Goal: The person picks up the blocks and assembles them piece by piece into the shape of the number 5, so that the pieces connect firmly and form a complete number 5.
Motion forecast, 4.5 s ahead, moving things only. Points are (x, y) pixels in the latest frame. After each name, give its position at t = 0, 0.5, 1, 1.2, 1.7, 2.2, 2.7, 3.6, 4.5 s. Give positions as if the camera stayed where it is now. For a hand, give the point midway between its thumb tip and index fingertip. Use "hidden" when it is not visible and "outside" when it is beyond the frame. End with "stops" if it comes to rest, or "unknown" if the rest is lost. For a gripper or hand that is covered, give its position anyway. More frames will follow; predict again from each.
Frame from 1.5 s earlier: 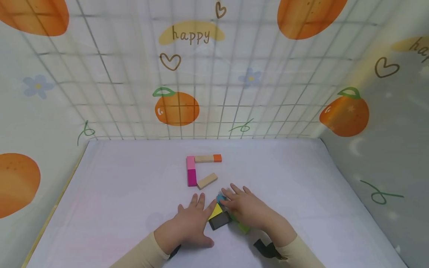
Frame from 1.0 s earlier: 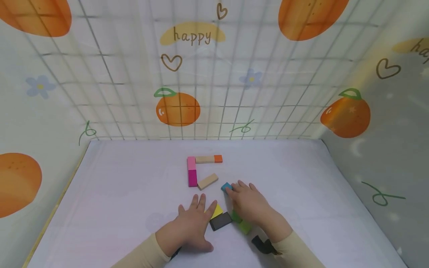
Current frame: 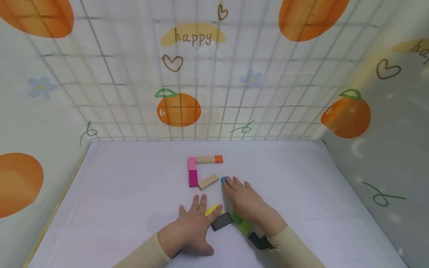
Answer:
striped wooden block: hidden hidden hidden hidden hidden hidden (239, 203) (232, 195) (229, 191)
right hand: (241, 188) (241, 185) (240, 183) (241, 183) (242, 187) (240, 184) (251, 191) (249, 195) (245, 194)

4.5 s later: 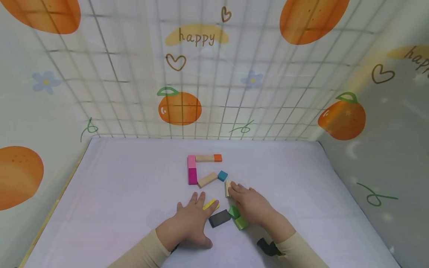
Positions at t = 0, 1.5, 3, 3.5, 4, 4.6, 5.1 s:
dark brown block: (220, 218) (220, 218) (224, 213) (228, 207) (230, 204) stops
green block: (234, 212) (233, 213) (251, 206) stops
right hand: (243, 192) (247, 211) (244, 220) (248, 216) stops

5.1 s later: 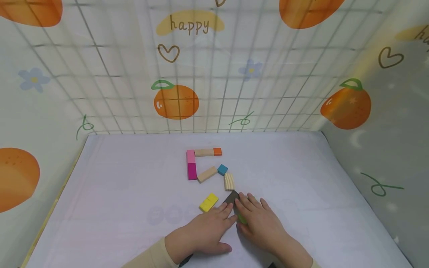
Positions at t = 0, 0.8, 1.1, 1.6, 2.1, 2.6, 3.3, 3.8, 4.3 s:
yellow block: (208, 203) (211, 214) (217, 221) (217, 220) (219, 217) (221, 217) stops
left hand: (248, 230) (231, 236) (233, 239) (231, 238) (233, 239) (233, 240) (234, 240) stops
right hand: (249, 209) (244, 213) (238, 229) (239, 232) (238, 234) (239, 235) (240, 233) (256, 228) (255, 233)

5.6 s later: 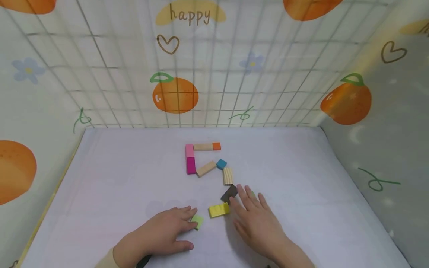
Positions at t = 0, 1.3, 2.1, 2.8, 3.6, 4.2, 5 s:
light green block: (197, 222) (204, 216) stops
green block: hidden (251, 199) (239, 232) (186, 240) (186, 214) (190, 211) (192, 214)
right hand: (243, 208) (263, 206) (250, 234) (208, 244) (238, 219) stops

